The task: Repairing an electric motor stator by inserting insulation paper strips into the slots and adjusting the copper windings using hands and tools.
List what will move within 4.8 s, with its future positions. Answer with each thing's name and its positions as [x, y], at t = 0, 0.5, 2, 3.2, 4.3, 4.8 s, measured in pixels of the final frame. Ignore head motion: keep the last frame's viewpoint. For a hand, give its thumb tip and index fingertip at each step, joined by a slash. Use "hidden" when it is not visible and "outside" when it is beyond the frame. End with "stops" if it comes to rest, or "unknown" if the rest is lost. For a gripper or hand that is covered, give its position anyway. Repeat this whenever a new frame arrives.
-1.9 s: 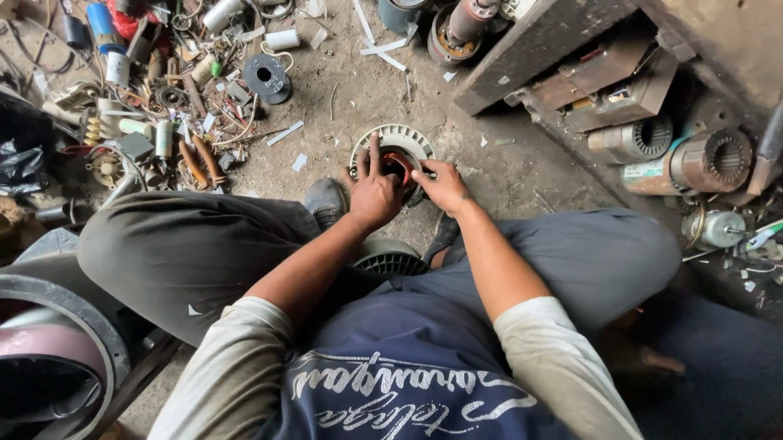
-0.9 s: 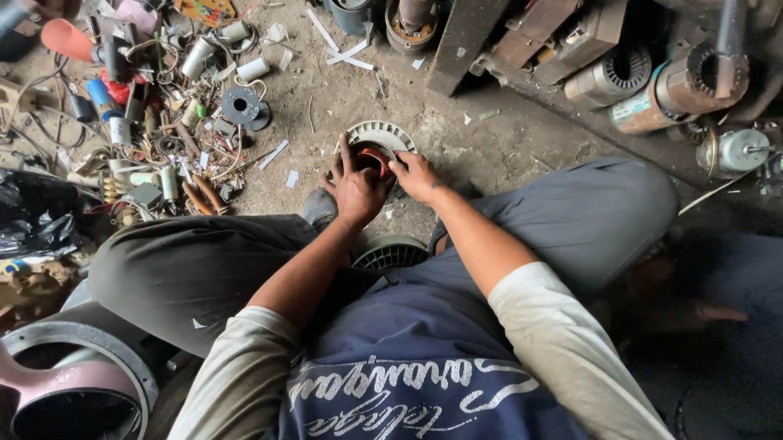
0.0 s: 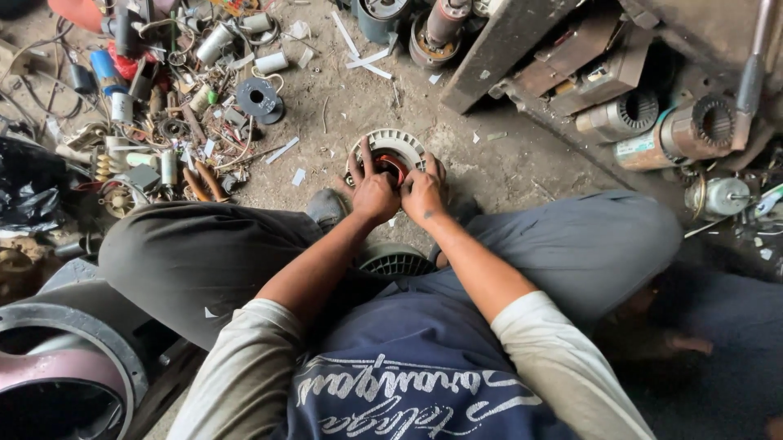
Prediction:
motor stator with copper windings: [389, 169] [393, 164] [391, 168] [402, 155] [393, 160] [382, 157]
left hand: [405, 186]/[392, 180] [402, 187]/[395, 180] [404, 189]/[396, 181] [372, 170]/[369, 143] [362, 168]/[358, 139] [365, 171]/[348, 144]
right hand: [405, 187]/[407, 188] [409, 171]/[419, 175] [434, 162]/[434, 162] [437, 156]/[435, 150] [427, 163]/[425, 158] [396, 152]/[404, 149]

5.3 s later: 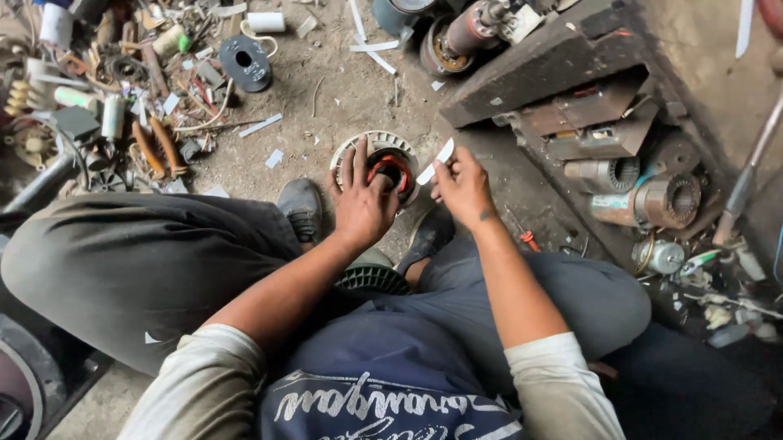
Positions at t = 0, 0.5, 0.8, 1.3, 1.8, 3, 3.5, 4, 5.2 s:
white insulation paper strip: [436, 161] [423, 189] [418, 190] [419, 192] [421, 195] [429, 189] [424, 189] [412, 178] [419, 179]
right hand: [438, 164]/[444, 167] [413, 193]/[419, 196] [406, 193]/[409, 195] [410, 195]/[415, 195] [420, 197]/[418, 200] [427, 193]/[425, 196] [421, 192]/[420, 195] [411, 183]/[416, 188] [419, 186]/[417, 195]

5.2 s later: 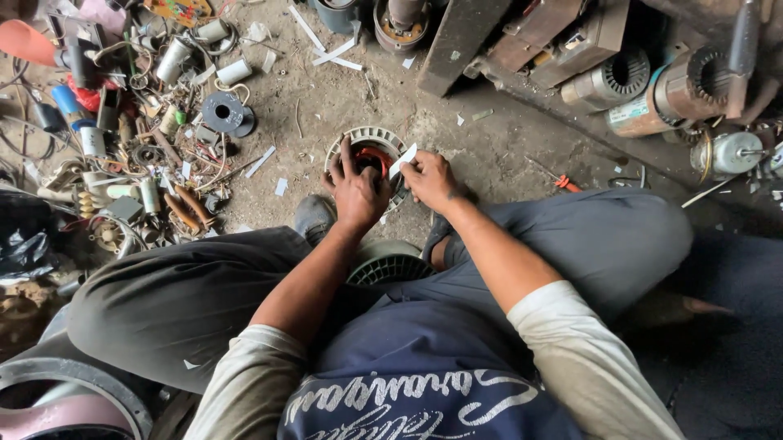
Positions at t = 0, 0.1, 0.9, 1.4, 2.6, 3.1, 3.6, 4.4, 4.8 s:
left hand: [387, 185]/[378, 179] [387, 185]/[379, 179] [390, 184]/[379, 170] [353, 138]/[354, 137] [362, 170]/[357, 159] [372, 164]/[367, 130] [355, 151]/[332, 155] [373, 174]/[344, 173] [363, 163]/[350, 161]
right hand: [404, 167]/[407, 177] [402, 166]/[406, 174] [385, 162]/[383, 157] [385, 159]/[381, 157] [380, 162]/[379, 142] [379, 161]/[381, 142] [389, 156]/[409, 132] [373, 164]/[377, 134] [379, 166]/[380, 133]

